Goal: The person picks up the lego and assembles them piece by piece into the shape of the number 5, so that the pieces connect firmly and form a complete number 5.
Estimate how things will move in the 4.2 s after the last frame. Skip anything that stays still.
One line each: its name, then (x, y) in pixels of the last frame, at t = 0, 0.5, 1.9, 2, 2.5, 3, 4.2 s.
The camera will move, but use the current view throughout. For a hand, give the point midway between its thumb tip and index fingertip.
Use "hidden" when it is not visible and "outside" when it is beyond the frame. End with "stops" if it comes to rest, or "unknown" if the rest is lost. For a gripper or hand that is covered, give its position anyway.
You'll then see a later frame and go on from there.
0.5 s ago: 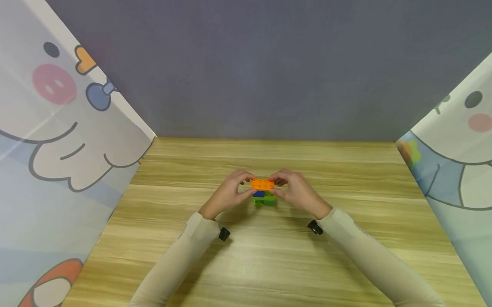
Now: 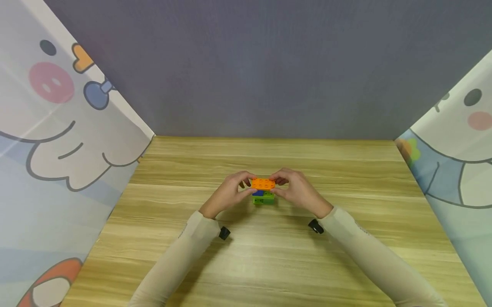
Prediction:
orange flat lego brick: (263, 183) (263, 183) (264, 184) (264, 184) (269, 171) (268, 163) (268, 175)
green and blue lego assembly: (264, 197) (264, 197) (264, 197) (264, 197) (267, 192) (269, 187) (269, 192)
left hand: (257, 187) (257, 188) (261, 181) (261, 181) (262, 181) (261, 177) (263, 184)
right hand: (270, 188) (270, 189) (270, 188) (270, 188) (275, 174) (281, 165) (272, 199)

